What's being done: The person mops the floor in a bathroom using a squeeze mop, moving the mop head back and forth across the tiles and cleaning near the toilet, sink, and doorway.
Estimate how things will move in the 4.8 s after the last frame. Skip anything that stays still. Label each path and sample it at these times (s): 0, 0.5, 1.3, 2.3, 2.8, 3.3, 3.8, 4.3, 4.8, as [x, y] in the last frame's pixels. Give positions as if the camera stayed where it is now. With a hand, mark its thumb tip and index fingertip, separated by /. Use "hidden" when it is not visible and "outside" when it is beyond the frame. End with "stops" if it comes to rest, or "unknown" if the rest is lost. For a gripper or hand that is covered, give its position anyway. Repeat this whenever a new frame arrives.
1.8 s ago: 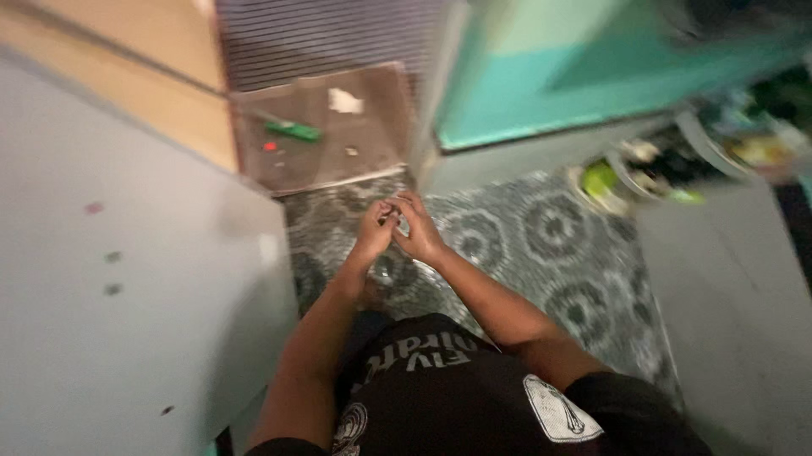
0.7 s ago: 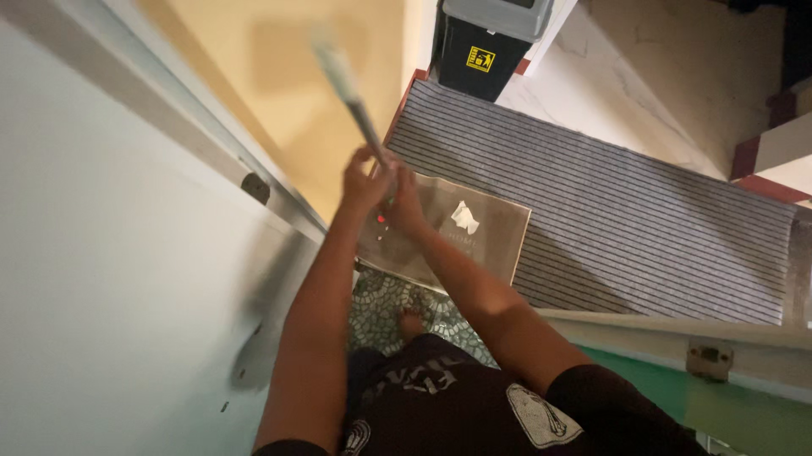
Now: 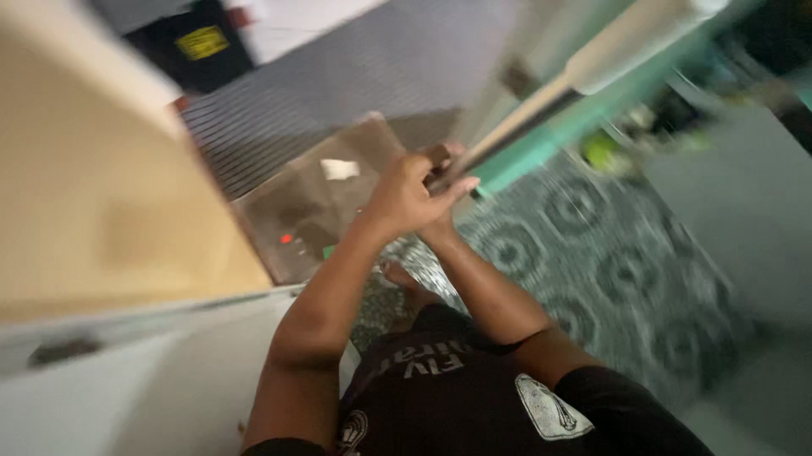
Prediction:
long-handled mop with green head: [454, 172] [699, 333] [777, 361] outside outside outside outside outside outside
left hand: [476, 184]/[461, 163] [681, 345]/[723, 323] [679, 353]/[679, 359] [725, 438]/[717, 436] outside outside/[766, 440] outside/[780, 442] outside outside
right hand: [393, 194]/[413, 166] [606, 327]/[645, 302] [723, 424]/[718, 430] outside outside outside outside outside outside

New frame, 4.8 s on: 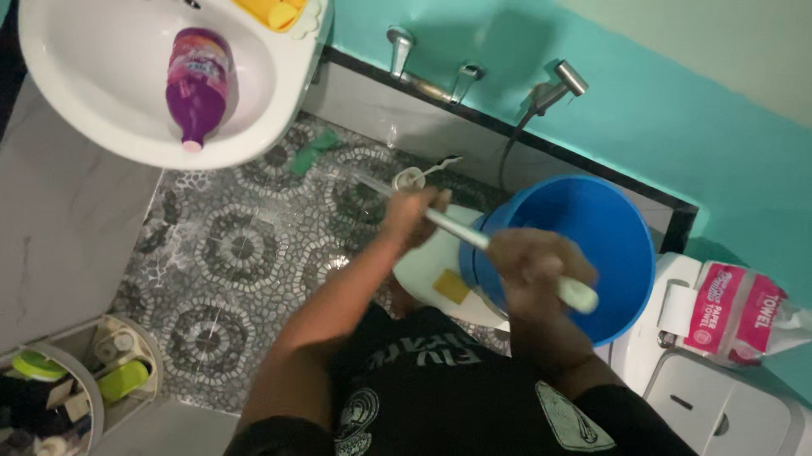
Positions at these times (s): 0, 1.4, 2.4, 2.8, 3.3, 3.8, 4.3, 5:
long-handled mop with green head: [403, 200] [366, 217] [224, 237] [183, 248] [149, 302] [142, 402] [21, 336] outside
left hand: [443, 200]/[432, 206] [408, 227]/[401, 211] [283, 232]/[277, 236] [256, 242]/[250, 241] [217, 267]/[220, 286] [226, 380]/[233, 368] [109, 334]/[105, 339] [88, 341]/[67, 337]
right hand: [550, 269]/[525, 278] [456, 278]/[454, 280] [245, 317]/[262, 319] [146, 365]/[171, 361] [108, 423]/[124, 418] outside outside outside

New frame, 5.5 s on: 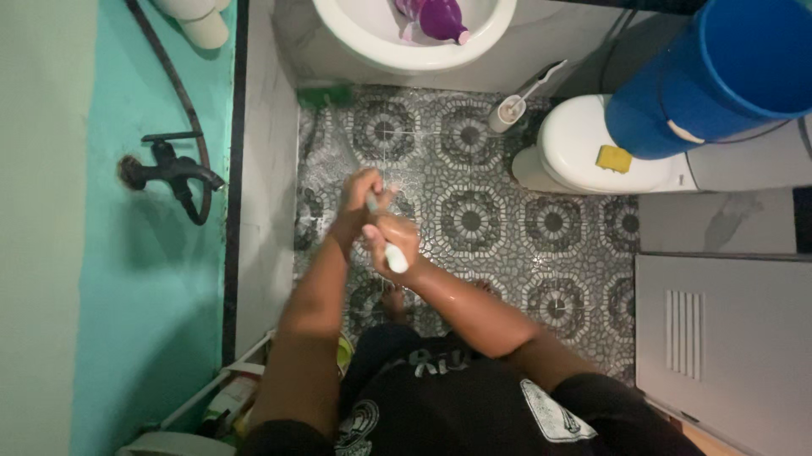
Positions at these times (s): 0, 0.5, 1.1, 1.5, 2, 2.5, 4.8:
long-handled mop with green head: [360, 180] [346, 174] [350, 172] [366, 205] [404, 216] [433, 196] [587, 191]
left hand: [395, 191]/[370, 197] [378, 186]/[363, 199] [388, 188]/[369, 194] [414, 220]/[394, 235] [450, 237]/[425, 244] [476, 225]/[449, 230] [590, 219]/[577, 224]
right hand: [365, 224]/[372, 240] [337, 234]/[358, 242] [352, 223]/[360, 233] [397, 274]/[407, 289] [437, 287]/[445, 300] [478, 258]/[484, 275] [618, 250]/[609, 250]

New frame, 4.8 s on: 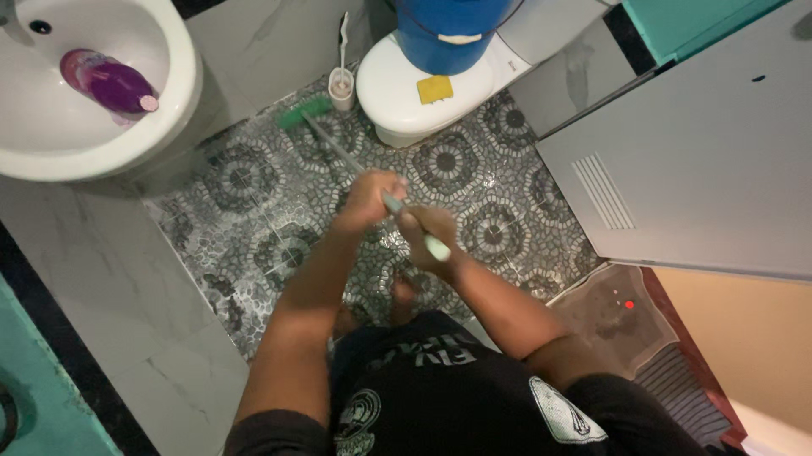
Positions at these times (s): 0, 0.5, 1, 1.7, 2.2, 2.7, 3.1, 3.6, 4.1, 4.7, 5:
long-handled mop with green head: [365, 177] [396, 194] [401, 209] [392, 184] [395, 213] [359, 199] [300, 193] [359, 164] [332, 105] [294, 58] outside
left hand: [401, 191]/[396, 200] [435, 209]/[432, 206] [447, 220]/[439, 226] [557, 339]/[621, 321] [664, 433]/[742, 425] [661, 449]/[748, 439] [600, 408]/[677, 389] [391, 167]/[390, 164] [370, 108]/[373, 120] [337, 94]/[334, 96] [373, 26]/[372, 32]
right hand: [405, 227]/[403, 229] [446, 249]/[438, 251] [473, 248]/[463, 250] [474, 168]/[483, 202] [476, 210]/[486, 235] [441, 197]/[455, 219] [360, 211]/[361, 218] [459, 156]/[480, 177] [445, 58]/[455, 81] outside outside

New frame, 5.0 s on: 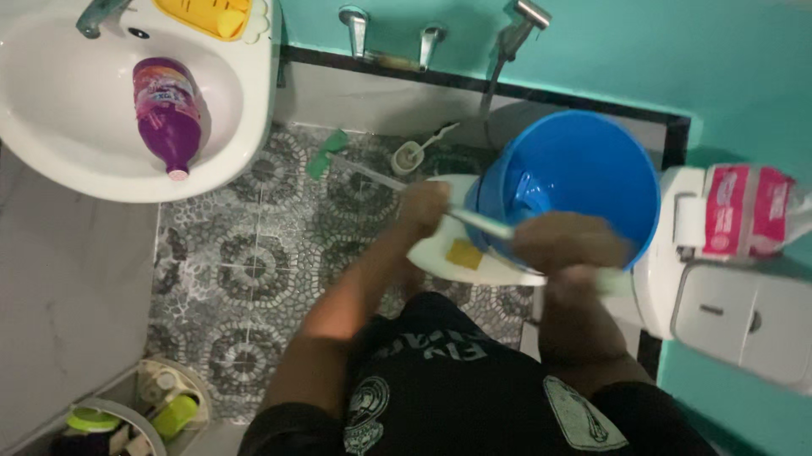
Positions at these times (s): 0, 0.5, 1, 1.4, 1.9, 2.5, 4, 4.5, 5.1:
long-handled mop with green head: [419, 195] [422, 180] [393, 175] [441, 185] [355, 183] [319, 168] [356, 226] [295, 257] [244, 311]
left hand: [442, 201]/[438, 204] [443, 178]/[442, 193] [398, 169]/[404, 174] [448, 179]/[445, 194] [377, 171]/[374, 181] [333, 157]/[334, 155] [382, 205]/[380, 212] [307, 232]/[312, 240] [276, 281]/[275, 275]
right hand: [588, 265]/[562, 274] [582, 204]/[572, 225] [525, 210]/[496, 212] [644, 246]/[604, 243] [456, 205]/[458, 215] [401, 168]/[402, 188] [496, 249]/[498, 258] [367, 266]/[368, 273] [311, 335]/[314, 337]

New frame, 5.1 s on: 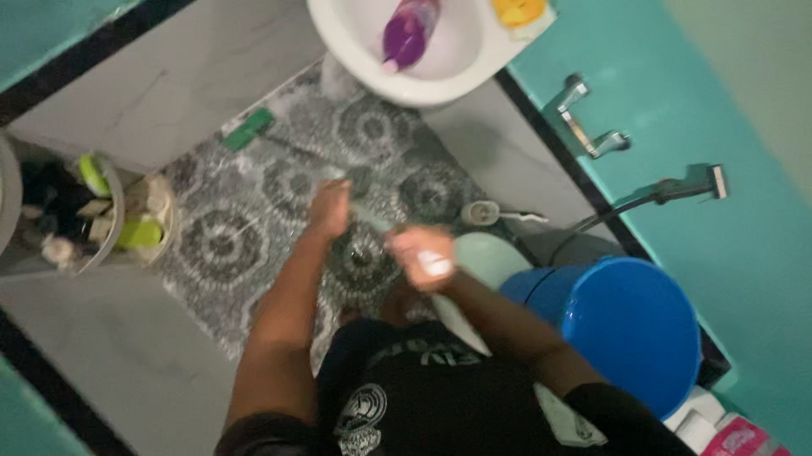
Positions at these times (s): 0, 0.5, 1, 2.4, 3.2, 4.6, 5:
long-handled mop with green head: [330, 193] [285, 193] [270, 250] [188, 281] [213, 261] [224, 275] [200, 297]
left hand: [347, 199]/[348, 195] [311, 196]/[310, 177] [320, 242]/[321, 238] [230, 250]/[237, 260] [261, 242]/[265, 247] [274, 258]/[277, 254] [257, 264]/[258, 268]
right hand: [398, 244]/[393, 248] [322, 258]/[326, 266] [322, 367]/[342, 370] [203, 396]/[206, 392] [231, 372]/[254, 374] [246, 378]/[263, 378] [205, 410]/[223, 409]

